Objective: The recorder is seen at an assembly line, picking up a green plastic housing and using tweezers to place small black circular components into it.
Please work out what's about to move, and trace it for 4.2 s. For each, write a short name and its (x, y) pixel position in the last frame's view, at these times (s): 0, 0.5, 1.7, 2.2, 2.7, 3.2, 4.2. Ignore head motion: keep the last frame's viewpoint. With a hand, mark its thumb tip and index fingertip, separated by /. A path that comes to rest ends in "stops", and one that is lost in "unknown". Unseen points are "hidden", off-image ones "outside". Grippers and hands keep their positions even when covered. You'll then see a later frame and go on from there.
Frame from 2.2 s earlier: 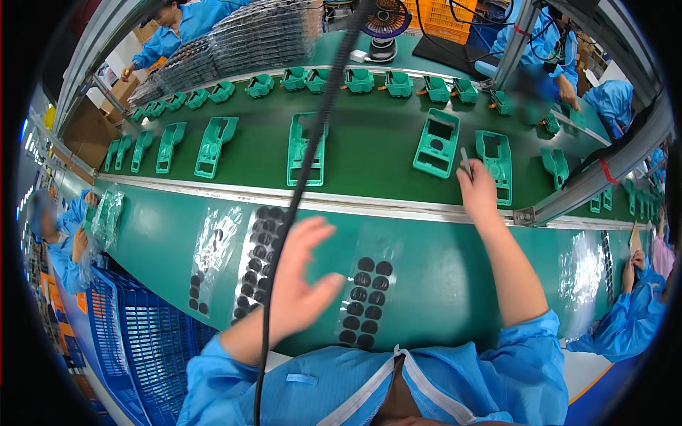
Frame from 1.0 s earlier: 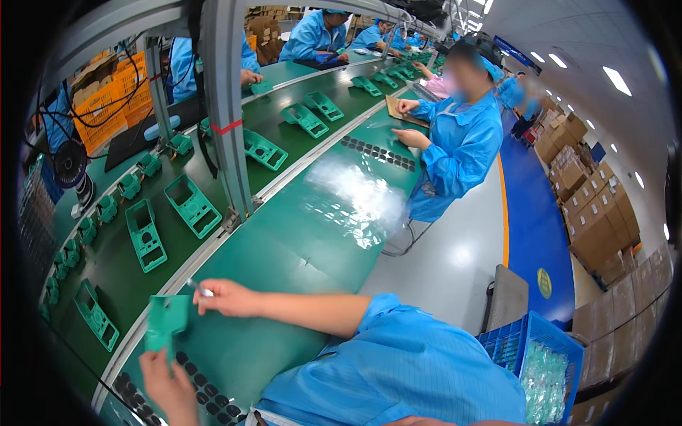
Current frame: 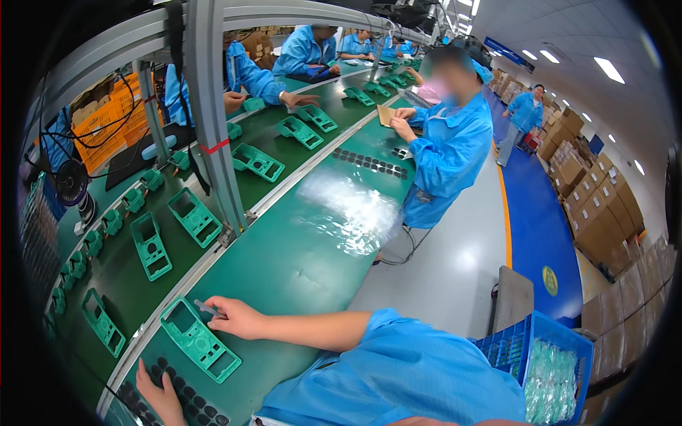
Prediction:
metal tweezers: (209, 310) (223, 305) (153, 343) (153, 348) (152, 349) (180, 389) (143, 334)
clear sheet of black discs: (190, 396) (171, 407) (166, 398) (172, 399) (174, 400) (179, 400) (148, 401)
small black disc: hidden hidden (173, 381) (179, 385) (173, 387) (163, 393) (174, 384)
left hand: (174, 383)/(144, 364) (161, 383)/(129, 362) (156, 383)/(160, 367) (164, 384)/(166, 369) (164, 384)/(165, 368) (161, 381)/(163, 369) (177, 390)/(175, 390)
right hand: (212, 325)/(204, 308) (222, 320)/(216, 312) (157, 355)/(154, 352) (153, 356)/(153, 350) (152, 356)/(152, 349) (179, 391)/(171, 391) (145, 342)/(145, 336)

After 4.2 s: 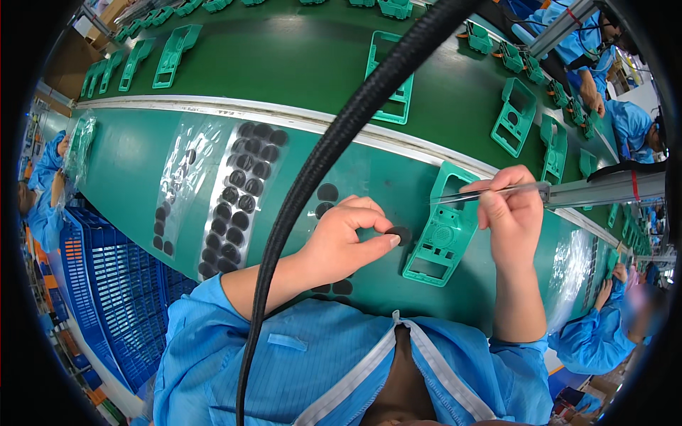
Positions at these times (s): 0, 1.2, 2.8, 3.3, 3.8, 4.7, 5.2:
metal tweezers: (488, 193) (480, 206) (456, 226) stops
small black disc: (399, 235) (436, 229) (416, 245) stops
left hand: (392, 242)/(387, 239) (377, 275)/(408, 250) unknown
right hand: (475, 196)/(481, 192) (472, 204)/(481, 199) (444, 229)/(453, 225) (443, 228)/(453, 225) unknown

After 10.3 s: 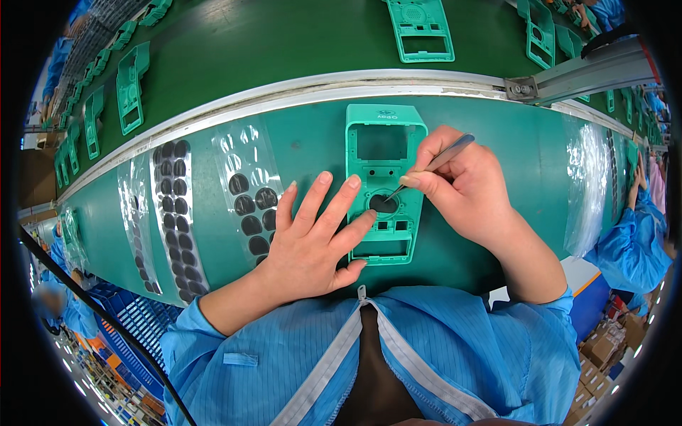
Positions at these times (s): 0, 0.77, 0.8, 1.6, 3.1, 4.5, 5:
metal tweezers: (429, 168) (429, 170) (429, 170) (427, 165) (443, 167) (417, 190) outside
green plastic housing: (385, 185) (385, 185) (385, 185) (385, 185) (375, 179) (380, 180) outside
small black disc: (383, 203) (384, 205) (384, 205) (384, 205) (377, 191) (378, 195) outside
left hand: (363, 261)/(362, 220) (356, 262)/(374, 219) (356, 261)/(376, 219) (358, 260)/(384, 217) (357, 252)/(383, 195) (361, 250)/(385, 201) (260, 259)/(228, 197)
right hand: (408, 177)/(423, 170) (409, 179)/(423, 171) (408, 179)/(423, 172) (411, 172)/(422, 162) (434, 164)/(441, 161) (406, 206)/(414, 197) (405, 9)/(417, 8)

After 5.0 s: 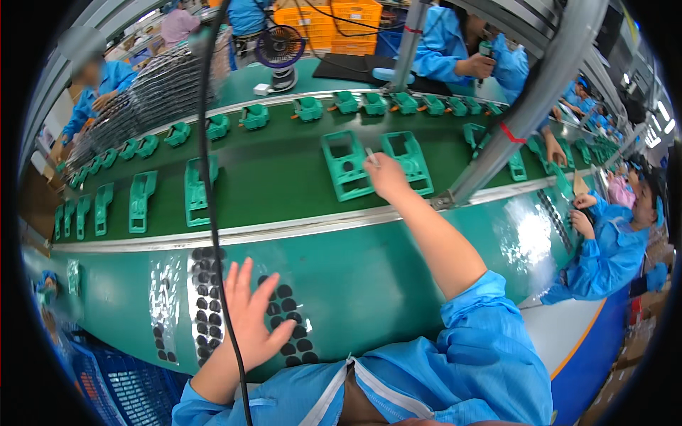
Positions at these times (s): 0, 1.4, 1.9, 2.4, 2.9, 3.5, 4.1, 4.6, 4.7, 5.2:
metal tweezers: (372, 158) (407, 237) (397, 233) (374, 245) (374, 247) (389, 266) (307, 250) (298, 250) (296, 251) (288, 253)
green plastic housing: (142, 200) (143, 193) (314, 256) (339, 284) (330, 291) stops
clear sheet of black discs: (286, 314) (286, 314) (286, 314) (286, 314) (266, 314) (272, 300) (273, 303) (268, 302) stops
small black disc: (270, 279) (270, 279) (263, 277) (257, 274) (252, 272) (249, 264) (257, 272) (249, 278) (248, 279) (245, 283)
left hand: (286, 324)/(271, 280) (149, 214)/(128, 209) (298, 296)/(280, 244) (259, 305)/(239, 264) (242, 284)/(218, 253) (236, 266)/(245, 261) (265, 283)/(278, 273) (262, 288)/(272, 270) (260, 287)/(272, 272) (257, 287)/(271, 276)
right hand: (365, 168)/(373, 164) (403, 235)/(392, 236) (389, 235)/(377, 234) (363, 254)/(361, 244) (361, 259)/(359, 248) (384, 242)/(373, 254) (309, 252)/(311, 245) (294, 255)/(296, 245) (293, 256)/(295, 247) (285, 259)/(288, 248)

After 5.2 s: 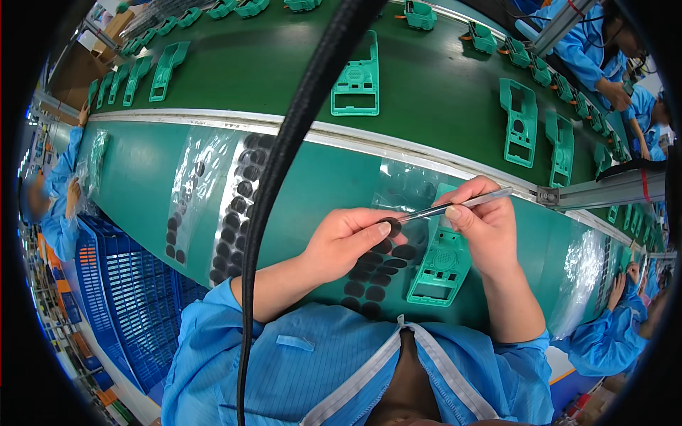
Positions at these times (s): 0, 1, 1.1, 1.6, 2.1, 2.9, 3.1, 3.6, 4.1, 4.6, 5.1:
metal tweezers: (454, 206) (428, 294) (426, 289) (440, 221) (432, 221) (473, 217) (466, 233) (447, 238) (438, 237) (432, 237) (432, 237)
green plastic housing: (443, 251) (443, 251) (443, 251) (443, 251) (443, 251) (443, 251) (443, 251) (401, 244) (398, 242) stops
clear sheet of black discs: (386, 250) (363, 244) (341, 246) (317, 217) stops
small black disc: (389, 227) (356, 270) (366, 280) (375, 241) (367, 235) (427, 243) (422, 255) (399, 260) (392, 258) stops
left hand: (386, 227)/(406, 217) (361, 198)/(380, 207) (350, 191)/(364, 190) (371, 256)/(377, 238) (367, 246)/(364, 238) (367, 276)/(390, 251) (368, 280)/(389, 271) (364, 279)/(381, 252) (361, 273)/(383, 237) stops
right hand: (448, 210)/(456, 199) (409, 296)/(423, 298) (425, 299)/(445, 295) (436, 224)/(456, 210) (425, 226)/(442, 209) (473, 216)/(487, 209) (460, 233)/(471, 227) (436, 240)/(447, 235) (425, 239)/(436, 240) (418, 239)/(429, 240) (419, 240)/(429, 238)

